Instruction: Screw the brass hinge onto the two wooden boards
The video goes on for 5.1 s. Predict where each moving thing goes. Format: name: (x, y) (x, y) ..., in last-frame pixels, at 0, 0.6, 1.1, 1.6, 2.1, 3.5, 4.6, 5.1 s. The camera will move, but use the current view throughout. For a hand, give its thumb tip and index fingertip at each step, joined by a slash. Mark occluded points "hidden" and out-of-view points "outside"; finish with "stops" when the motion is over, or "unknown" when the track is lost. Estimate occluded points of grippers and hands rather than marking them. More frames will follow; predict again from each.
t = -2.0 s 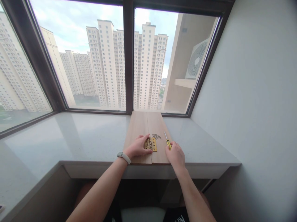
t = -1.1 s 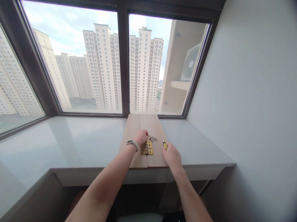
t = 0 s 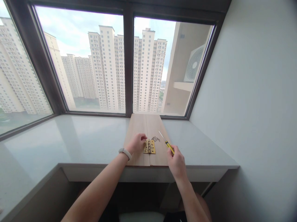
yellow and black screwdriver: (168, 144) (162, 140) (157, 135) (153, 134) (151, 132) (148, 128) (146, 130) (146, 131)
left hand: (146, 139)/(147, 141) (147, 140)/(148, 139) (146, 140)/(148, 139) (146, 141)/(148, 140) (146, 140)/(148, 139) (148, 137)/(147, 130) (148, 128)/(150, 122) (149, 129)/(151, 122)
right hand: (170, 149)/(169, 146) (169, 145)/(165, 140) (164, 134)/(157, 132) (160, 133)/(152, 133) (158, 131)/(151, 132) (145, 126)/(150, 127) (151, 146)/(154, 140) (151, 147)/(153, 142)

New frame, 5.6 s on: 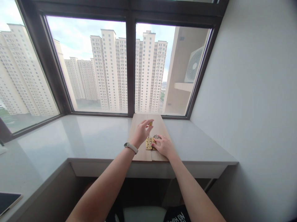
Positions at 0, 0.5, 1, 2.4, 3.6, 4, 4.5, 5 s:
right hand: (153, 143)/(154, 139) (153, 144)/(155, 139) (153, 144)/(155, 139) (162, 140)/(159, 140) stops

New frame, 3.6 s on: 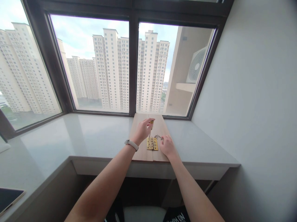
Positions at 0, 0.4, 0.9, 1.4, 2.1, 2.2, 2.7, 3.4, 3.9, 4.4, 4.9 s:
right hand: (163, 141)/(161, 137) (163, 141)/(161, 138) (163, 141)/(161, 137) (163, 141)/(161, 138) (163, 142)/(161, 138) (163, 142)/(161, 138) (163, 141)/(161, 138) (163, 141)/(161, 137) (159, 139)/(159, 138) (151, 165)/(153, 154) (153, 163)/(154, 154)

